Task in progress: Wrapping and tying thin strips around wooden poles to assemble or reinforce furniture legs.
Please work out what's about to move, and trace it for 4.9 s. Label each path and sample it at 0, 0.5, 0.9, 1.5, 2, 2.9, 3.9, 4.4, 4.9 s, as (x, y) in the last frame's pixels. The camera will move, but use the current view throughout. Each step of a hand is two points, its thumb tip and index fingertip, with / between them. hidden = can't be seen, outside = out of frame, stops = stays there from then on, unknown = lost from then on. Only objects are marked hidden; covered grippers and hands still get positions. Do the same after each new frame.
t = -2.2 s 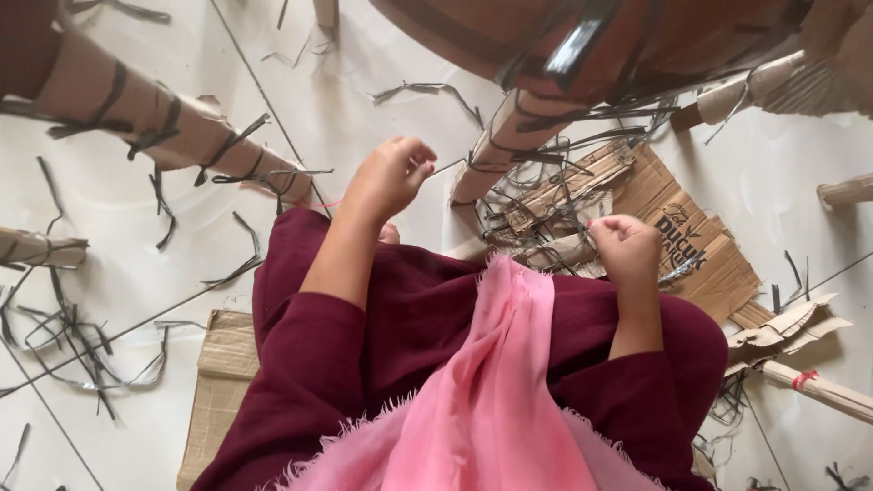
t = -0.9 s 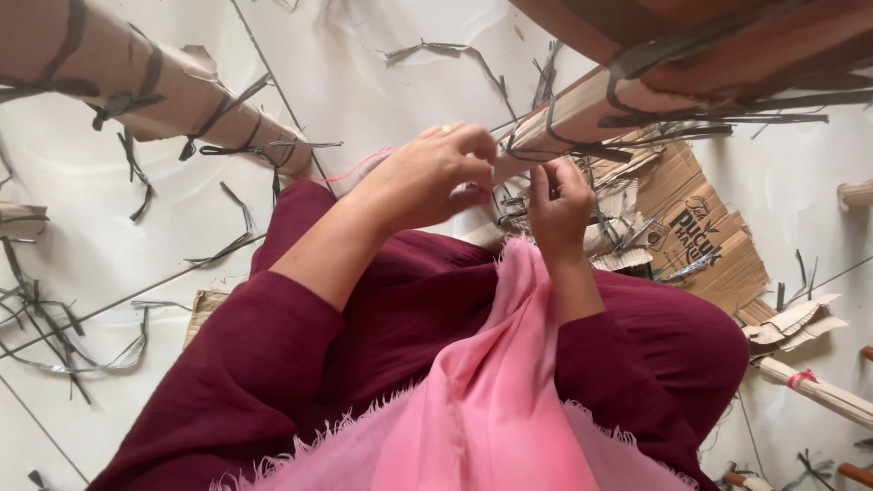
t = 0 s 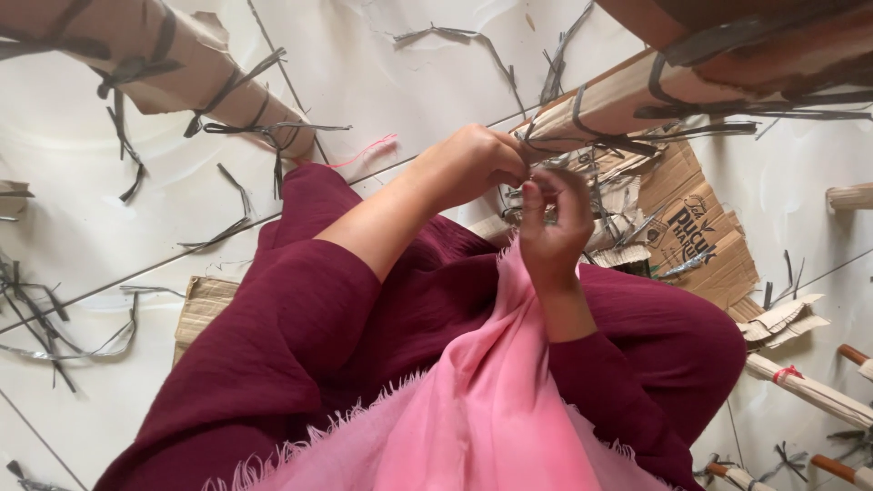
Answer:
thin gray plastic strip: (528, 160) (537, 148) (547, 147) (535, 165) (529, 166) (516, 155) (518, 153) (523, 154) (527, 152)
left hand: (522, 183)/(524, 183) (534, 175)/(535, 181) (544, 173)/(544, 178) (525, 187)/(534, 191) (513, 173)/(523, 180) (505, 106)/(515, 124) (496, 127)/(501, 138) (513, 130)/(521, 152) (513, 118)/(525, 135)
right hand: (526, 180)/(531, 171) (551, 145)/(559, 152) (564, 153)/(568, 154) (534, 177)/(532, 173) (538, 181)/(537, 168) (498, 200)/(493, 190) (532, 185)/(527, 179) (498, 192)/(492, 201) (526, 179)/(520, 191)

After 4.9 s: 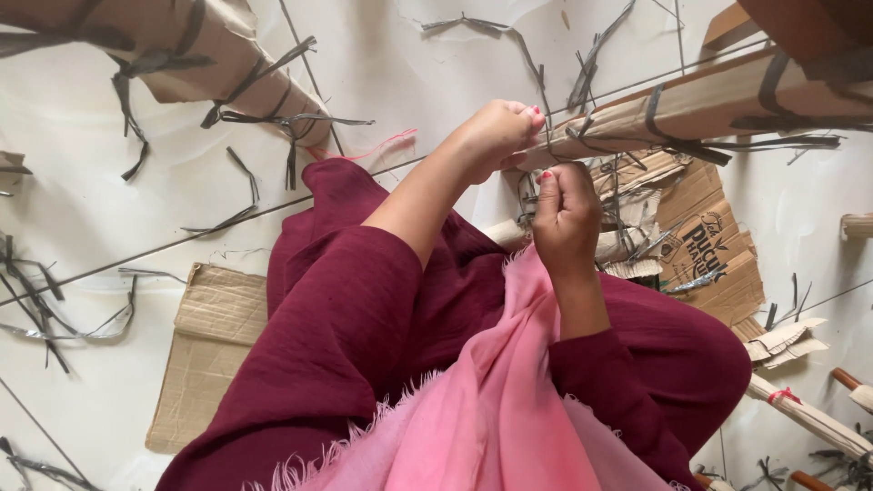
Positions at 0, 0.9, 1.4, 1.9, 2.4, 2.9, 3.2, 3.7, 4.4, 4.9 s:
left hand: (535, 107)/(544, 126) (548, 145)/(539, 136) (559, 141)/(560, 139) (538, 153)/(547, 158) (532, 148)/(533, 157) (541, 148)/(542, 148) (531, 169)/(550, 131) (527, 159)/(535, 160) (528, 161)/(539, 134) (528, 162)/(536, 115)
right hand: (549, 174)/(540, 185) (537, 177)/(528, 186) (533, 182)/(525, 189) (538, 185)/(521, 190) (531, 168)/(545, 151) (543, 153)/(544, 156) (545, 153)/(548, 154) (545, 162)/(554, 153) (543, 167)/(545, 159) (535, 170)/(546, 159)

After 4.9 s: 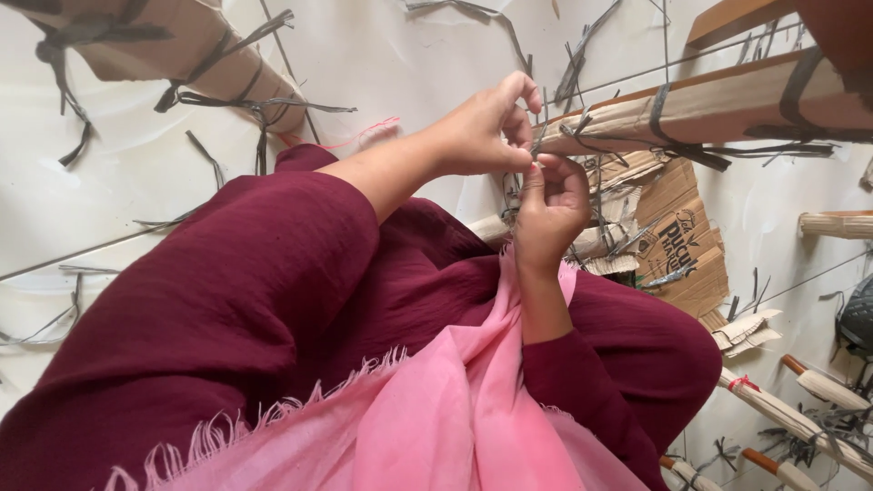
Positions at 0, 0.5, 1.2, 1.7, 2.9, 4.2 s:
thin gray plastic strip: (537, 145) (539, 146) (605, 152) stops
thin gray plastic strip: hidden hidden (651, 265) (576, 240) (559, 192) (617, 151)
left hand: (523, 161)/(535, 112) (527, 129)/(536, 90) (617, 273)/(618, 244) (532, 243)/(527, 217) (481, 153)/(469, 152) (571, 118)/(592, 102)
right hand: (529, 169)/(541, 159) (550, 186)/(580, 191) (619, 255)/(618, 241) (556, 243)/(556, 239) (593, 223)/(583, 217) (619, 167)/(617, 154)

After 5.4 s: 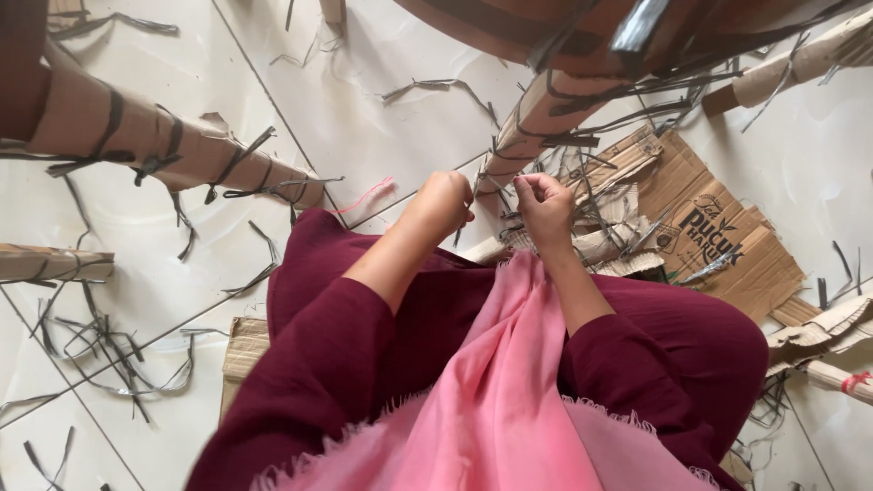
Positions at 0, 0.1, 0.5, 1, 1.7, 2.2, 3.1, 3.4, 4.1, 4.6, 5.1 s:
thin gray plastic strip: (484, 184) (492, 180) (505, 198) (507, 190) (496, 186) (501, 183) (489, 192) (488, 189) (481, 185) (502, 187) (506, 194)
left hand: (467, 206)/(480, 196) (463, 213)/(477, 206) (498, 206)/(500, 210) (505, 223)/(507, 218) (484, 189)/(500, 192) (496, 182)/(495, 178) (474, 219)/(487, 213) (474, 204)/(477, 200) (453, 137)/(457, 120) (476, 189)/(489, 191) (486, 180)/(487, 185)
right hand: (520, 183)/(517, 184) (521, 185)/(518, 186) (509, 215)/(503, 211) (500, 213)/(503, 195) (484, 215)/(488, 212) (487, 206)/(483, 206) (491, 216)/(486, 215) (485, 219)/(485, 210) (483, 232)/(481, 222) (520, 210)/(516, 199) (518, 227)/(516, 213)

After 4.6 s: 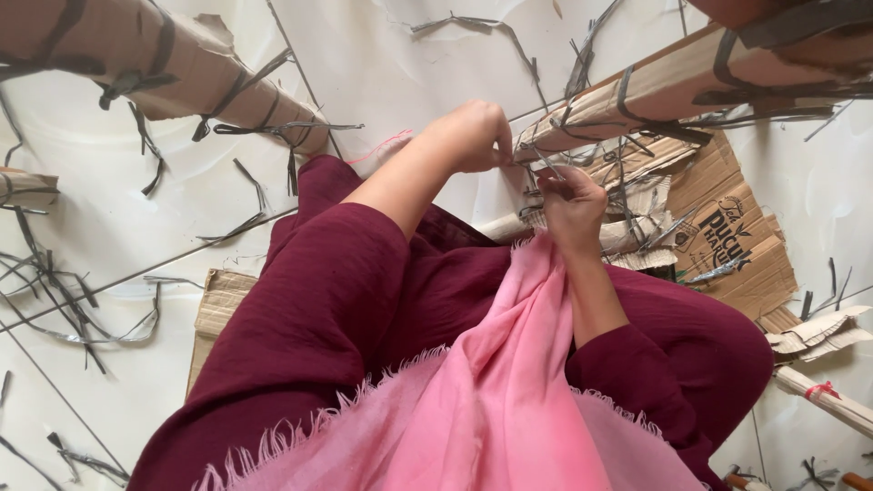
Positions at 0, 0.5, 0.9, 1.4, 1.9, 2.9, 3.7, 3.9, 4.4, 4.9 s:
thin gray plastic strip: (527, 154) (529, 163) (526, 163) (515, 170) (520, 164) (524, 161) (525, 165) (527, 164) (527, 163) (526, 157)
left hand: (498, 152)/(511, 157) (507, 143)/(507, 149) (512, 156)/(512, 147) (515, 161)/(510, 154) (509, 168)/(509, 161) (511, 169)/(509, 163) (506, 150)/(508, 135) (511, 148)/(502, 111) (526, 169)/(496, 120) (521, 165)/(479, 111)
right hand: (541, 183)/(540, 171) (538, 201)/(539, 186) (517, 206)/(520, 193) (511, 191)/(507, 182) (519, 168)/(523, 166) (522, 171)/(508, 183) (534, 208)/(536, 202) (533, 208)/(535, 200) (515, 209)/(512, 211) (513, 210)/(509, 215)

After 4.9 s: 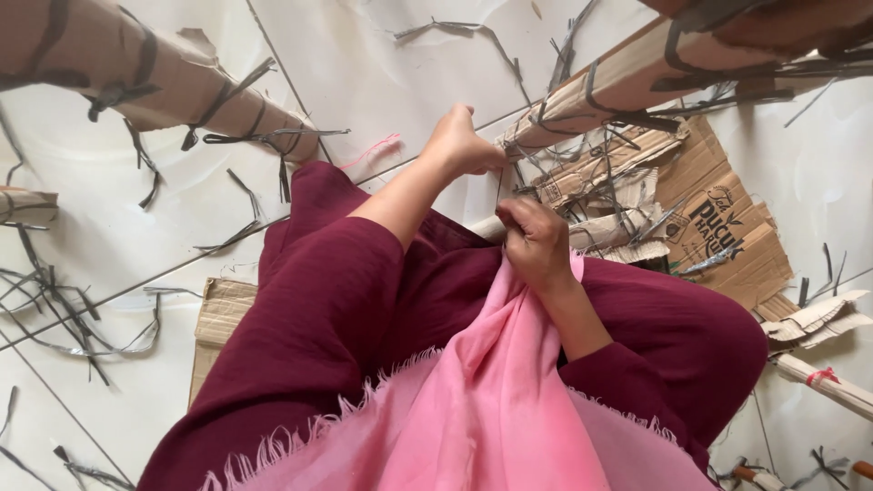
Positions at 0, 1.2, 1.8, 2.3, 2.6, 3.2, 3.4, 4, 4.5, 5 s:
wooden chair wrapped in cardboard: (750, 20) (750, 20) (750, 20) (750, 20) (750, 20) outside outside outside outside outside
thin gray plastic strip: (511, 155) (510, 159) (511, 157) (498, 144) hidden hidden hidden hidden hidden hidden
left hand: (507, 164)/(464, 113) (501, 161)/(481, 113) (478, 125)/(501, 86) (479, 152)/(471, 90) (615, 149)/(585, 27) (589, 107)/(579, 70) (573, 102)/(571, 78) (526, 114)/(531, 82) (492, 56)/(498, 7) (470, 12)/outside
right hand: (499, 209)/(496, 213) (523, 203)/(513, 205) (529, 214)/(526, 197) (582, 201)/(593, 179) (636, 170)/(640, 154) outside outside outside (828, 115)/(784, 60) (762, 94)/(729, 36)

